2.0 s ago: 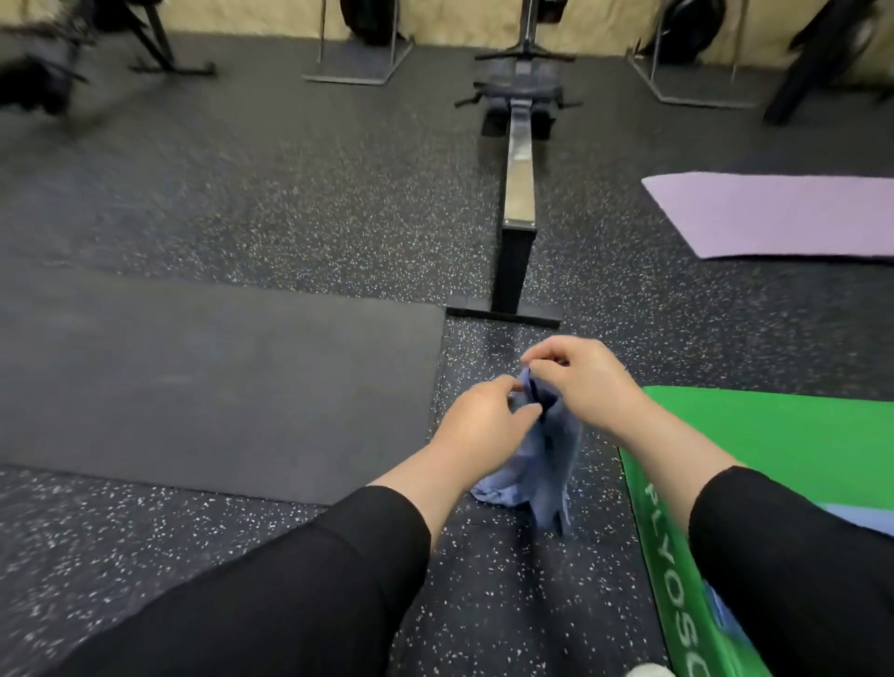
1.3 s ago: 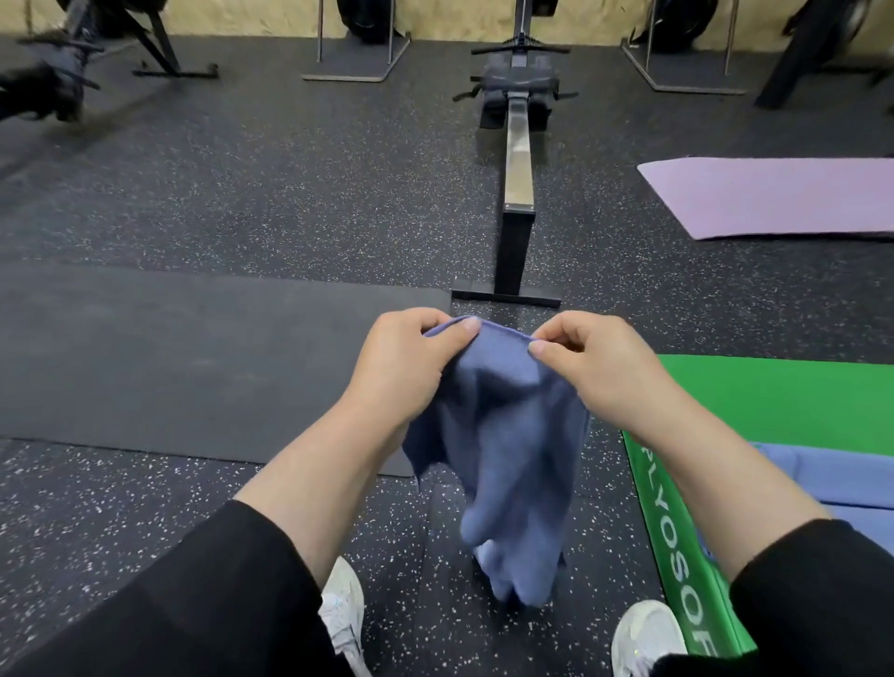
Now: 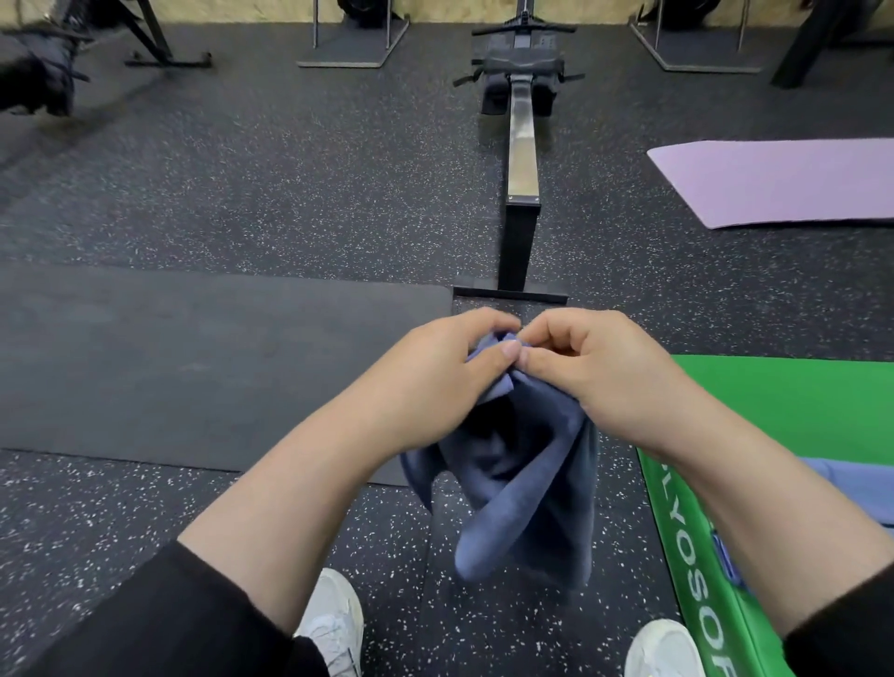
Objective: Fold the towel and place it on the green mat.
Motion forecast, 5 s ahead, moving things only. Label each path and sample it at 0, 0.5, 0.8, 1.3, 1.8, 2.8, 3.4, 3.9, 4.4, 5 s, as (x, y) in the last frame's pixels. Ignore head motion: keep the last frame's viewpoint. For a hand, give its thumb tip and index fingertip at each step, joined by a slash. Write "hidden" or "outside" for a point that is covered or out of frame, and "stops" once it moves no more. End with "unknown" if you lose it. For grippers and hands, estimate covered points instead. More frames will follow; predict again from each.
blue microfiber towel: (520, 461) (465, 387) (487, 403) (505, 432) (506, 416) (464, 442) (479, 435) (496, 412) (516, 425) (513, 431)
left hand: (515, 344)/(528, 333) (383, 258)/(371, 300) (465, 310)/(475, 276) (422, 289)/(414, 322) (499, 348)/(503, 341) (435, 330)/(446, 306) (423, 347)/(455, 322) (495, 364)/(508, 328) (500, 367)/(502, 373) (508, 356)/(519, 387)
right hand: (510, 352)/(509, 362) (514, 351)/(543, 379) (513, 339)/(500, 353) (513, 347)/(521, 365) (509, 341)/(496, 351) (519, 352)/(528, 367) (533, 330)/(545, 363) (532, 353)/(512, 374) (555, 352)/(554, 378) (530, 358)/(504, 374)

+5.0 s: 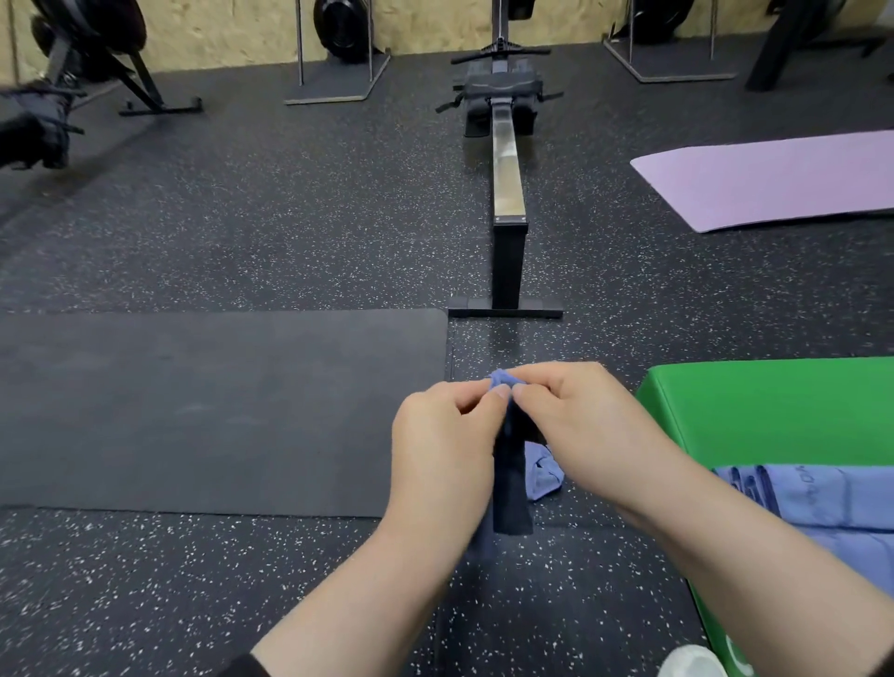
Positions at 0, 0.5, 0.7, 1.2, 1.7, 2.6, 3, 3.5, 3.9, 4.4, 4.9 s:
blue microfiber towel: (507, 468) (510, 445) (510, 488) (505, 463) (489, 473) (491, 484) (485, 470) (491, 440) (477, 497) (468, 519) (491, 450)
left hand: (496, 389)/(510, 422) (479, 385)/(516, 376) (507, 395)/(517, 381) (484, 438)/(486, 430) (345, 445)/(362, 449) (328, 479)/(347, 461) (321, 418)/(306, 448) (332, 350)/(335, 379) (455, 381)/(450, 400) (475, 466)/(462, 444) (342, 397)/(339, 430)
right hand: (520, 389)/(494, 407) (530, 388)/(488, 373) (526, 390)/(497, 389) (548, 368)/(542, 382) (588, 362)/(579, 372) (651, 401)/(649, 414) (670, 381)/(663, 393) (684, 372)/(674, 386) (594, 439)/(592, 381) (475, 403)/(513, 416) (617, 363)/(603, 365)

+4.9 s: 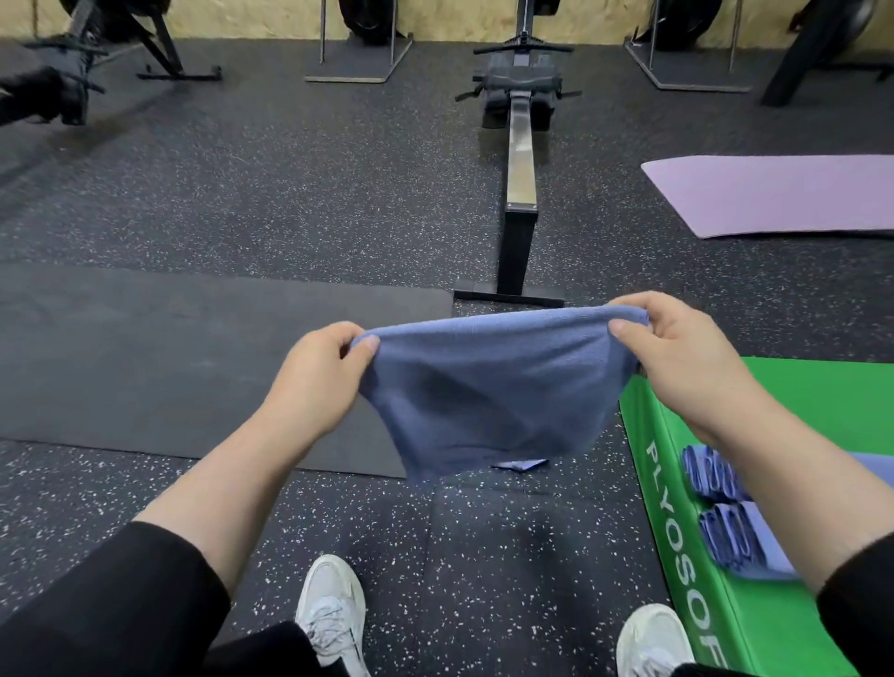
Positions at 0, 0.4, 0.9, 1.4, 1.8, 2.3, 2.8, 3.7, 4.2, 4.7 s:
blue microfiber towel: (496, 388) (504, 377) (515, 422) (518, 393) (518, 409) (520, 377) (533, 410) (491, 376) (499, 374) (498, 399)
left hand: (368, 335)/(365, 362) (390, 303)/(354, 336) (518, 326)/(505, 359) (505, 344)/(496, 363) (515, 340)/(516, 372) (491, 337)/(519, 316) (483, 392)/(456, 404) (437, 312)/(434, 323) (453, 301)/(441, 317) (485, 326)/(468, 343)
right hand: (612, 321)/(599, 322) (627, 312)/(615, 321) (529, 354)/(516, 378) (525, 338)/(519, 372) (525, 332)/(497, 349) (546, 334)/(521, 330) (568, 338)/(543, 345) (564, 314)/(558, 332) (567, 300)/(554, 311) (530, 337)/(539, 359)

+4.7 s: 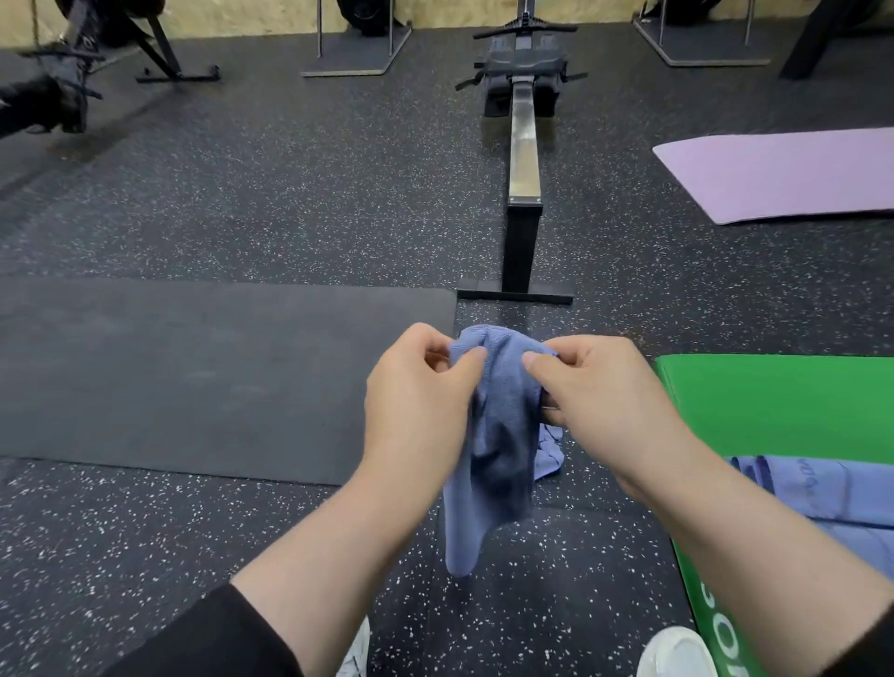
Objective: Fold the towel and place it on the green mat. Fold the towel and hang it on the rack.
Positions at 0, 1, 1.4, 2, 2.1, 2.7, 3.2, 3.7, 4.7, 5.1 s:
blue microfiber towel: (493, 433) (504, 411) (509, 432) (512, 411) (508, 409) (559, 381) (804, 440) (824, 552) (783, 540) (819, 539)
left hand: (476, 350)/(456, 371) (506, 372)/(490, 382) (516, 432)/(512, 424) (471, 553)/(464, 527) (452, 568)/(448, 541) (443, 495)/(440, 490) (793, 519)/(790, 525) (833, 578)/(838, 577) (868, 596)/(839, 567) (686, 457)/(668, 454)
right hand: (528, 362)/(540, 382) (520, 350)/(510, 334) (509, 361)/(523, 361) (612, 310)/(604, 315) (627, 316)/(613, 317) (767, 349)/(757, 357) outside outside outside (770, 430)/(767, 414)

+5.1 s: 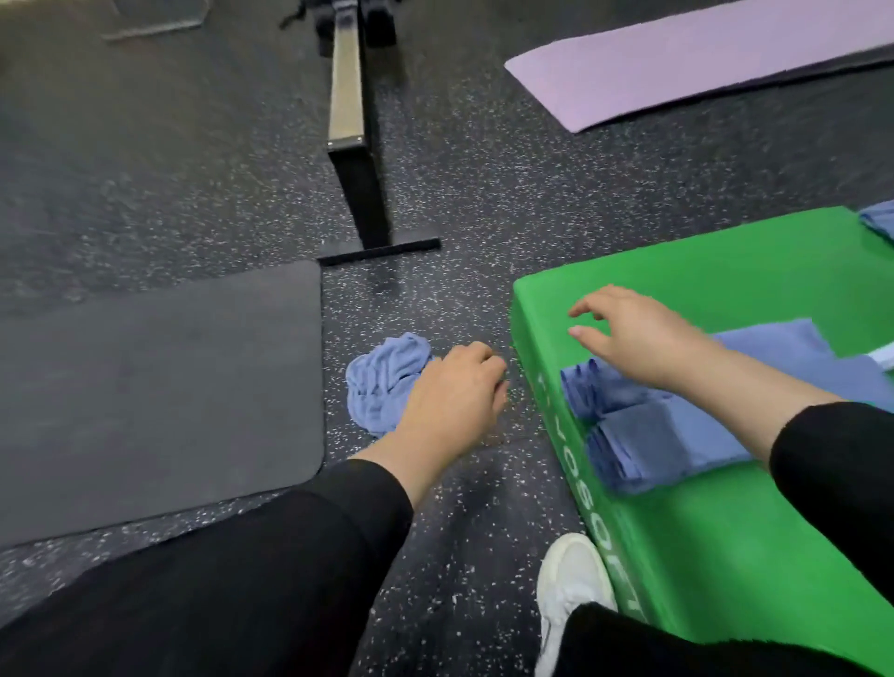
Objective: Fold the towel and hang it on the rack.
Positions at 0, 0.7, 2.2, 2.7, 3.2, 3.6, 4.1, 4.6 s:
blue microfiber towel: (384, 382) (384, 382) (263, 526) (287, 400) (232, 449) (238, 418) (220, 439) (246, 419)
left hand: (501, 381)/(490, 382) (314, 416)/(311, 411) (212, 421)/(222, 440) (192, 377)/(170, 409) (191, 352)/(178, 383) (176, 326)/(185, 351) (179, 350)/(194, 365) (182, 351)/(177, 385)
right hand: (574, 332)/(574, 316) (411, 429)/(407, 405) (305, 378)/(271, 352) (303, 297)/(309, 314) (266, 318)/(261, 329) (215, 354)/(221, 352) (209, 367)/(172, 333) (229, 362)/(190, 311)

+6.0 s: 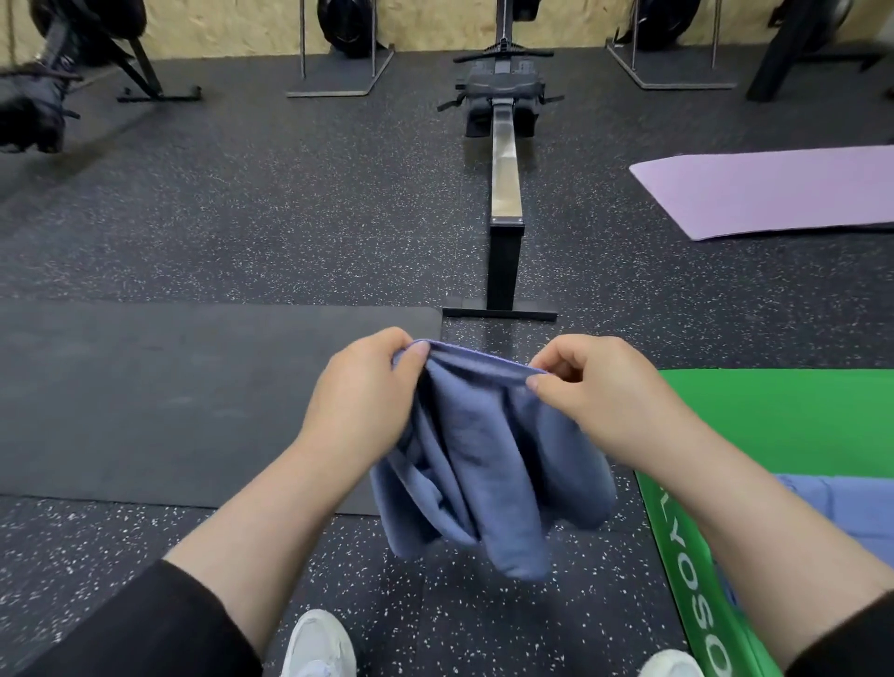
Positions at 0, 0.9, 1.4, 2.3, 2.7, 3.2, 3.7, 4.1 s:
blue microfiber towel: (486, 449) (458, 455) (469, 463) (490, 445) (480, 448) (494, 477) (507, 442) (513, 494)
left hand: (418, 341)/(413, 370) (480, 381)/(500, 349) (458, 360)/(465, 364) (472, 373)/(467, 339) (468, 360)/(477, 370) (506, 371)/(520, 377) (502, 388)/(511, 337) (499, 447)/(485, 439)
right hand: (531, 376)/(535, 389) (505, 381)/(493, 393) (513, 364)/(543, 392) (505, 369)/(486, 381) (510, 367)/(488, 377) (516, 366)/(492, 386) (532, 370)/(514, 382) (569, 367)/(549, 380)

